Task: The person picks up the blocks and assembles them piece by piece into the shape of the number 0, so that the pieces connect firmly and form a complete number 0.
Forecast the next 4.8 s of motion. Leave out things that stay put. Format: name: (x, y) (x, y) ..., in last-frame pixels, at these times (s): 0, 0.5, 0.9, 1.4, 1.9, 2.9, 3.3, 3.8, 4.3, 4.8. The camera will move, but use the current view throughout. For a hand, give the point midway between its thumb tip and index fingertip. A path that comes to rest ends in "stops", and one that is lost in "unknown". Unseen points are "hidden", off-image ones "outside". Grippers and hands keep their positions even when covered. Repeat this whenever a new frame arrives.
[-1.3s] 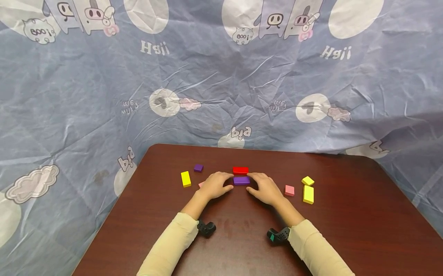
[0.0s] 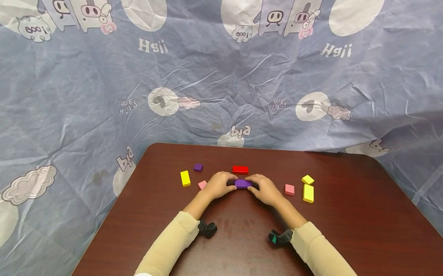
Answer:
long purple block: (243, 184) (246, 192) (245, 202) (244, 210) (244, 215) stops
small pink block: (289, 189) (289, 189) (289, 189) (289, 189) (289, 189) (289, 189) (290, 189) (289, 189) (281, 192) (271, 197)
left hand: (242, 184) (244, 192) (244, 202) (243, 212) (241, 216) stops
right hand: (251, 184) (254, 194) (254, 203) (253, 212) (252, 216) (288, 191) (292, 189) (292, 189) (284, 192) (274, 197)

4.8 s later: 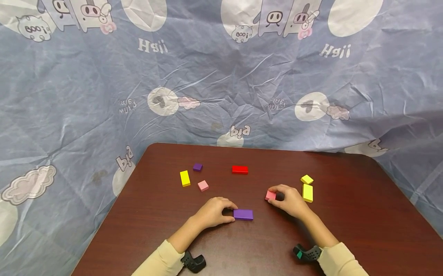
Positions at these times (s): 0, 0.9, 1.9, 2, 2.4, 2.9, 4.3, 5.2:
small pink block: (271, 196) (258, 205) stops
small pink block: (203, 186) (203, 186) (203, 186) (203, 186) (203, 186) (203, 186) (211, 189) (225, 202)
left hand: (241, 216) (241, 216) (241, 216) (241, 216) (241, 215) (227, 199) (218, 189) (232, 204)
right hand: (273, 196) (261, 206) (259, 207) (257, 208) (254, 211) stops

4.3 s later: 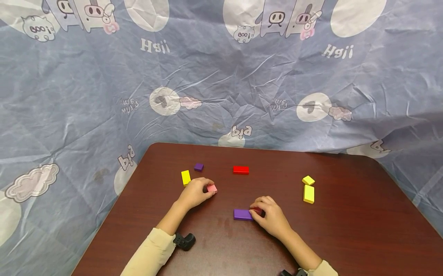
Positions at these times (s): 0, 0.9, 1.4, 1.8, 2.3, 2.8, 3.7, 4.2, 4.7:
small pink block: (212, 189) (226, 202) (228, 204) (228, 205) (230, 206) hidden hidden hidden hidden
left hand: (219, 189) (233, 204) (236, 206) (236, 207) (238, 204) (242, 213) stops
right hand: (255, 211) (255, 211) (255, 211) (255, 211) (255, 211) (255, 211) (282, 200) (307, 194) (313, 194)

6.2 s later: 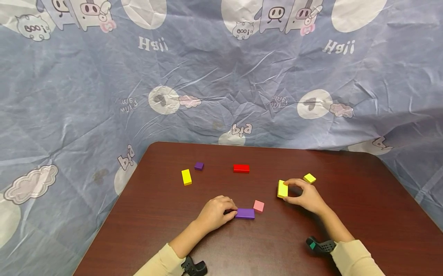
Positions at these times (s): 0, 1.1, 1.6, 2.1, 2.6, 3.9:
long yellow block: (283, 189) (259, 190) stops
left hand: (242, 213) (243, 212) (243, 212) (242, 212) (242, 212) (210, 182)
right hand: (288, 192) (264, 192) (264, 192) (265, 192) (263, 199) (262, 201)

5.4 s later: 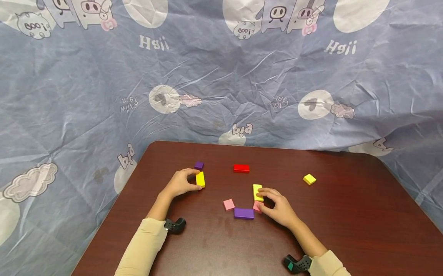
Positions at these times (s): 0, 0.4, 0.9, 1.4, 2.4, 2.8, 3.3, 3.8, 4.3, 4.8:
long yellow block: (200, 179) (213, 182) (223, 186) (228, 189) stops
left hand: (205, 180) (218, 182) (229, 186) (234, 189) (233, 190) (234, 194) (235, 200) stops

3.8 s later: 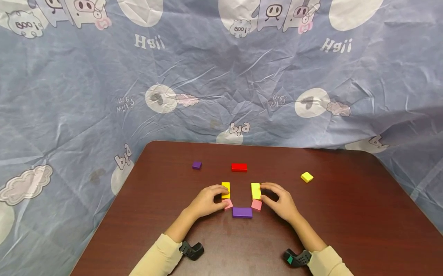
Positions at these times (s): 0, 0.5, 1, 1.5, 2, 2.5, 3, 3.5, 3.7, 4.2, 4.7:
small yellow block: (307, 177) (307, 177) (307, 177) (304, 177) (287, 176) (269, 174) (256, 175) (251, 178) stops
right hand: (266, 192) (296, 178) (308, 176) (307, 176) (290, 175) (272, 174) (259, 175) (253, 177) (253, 177) (254, 178) (257, 182)

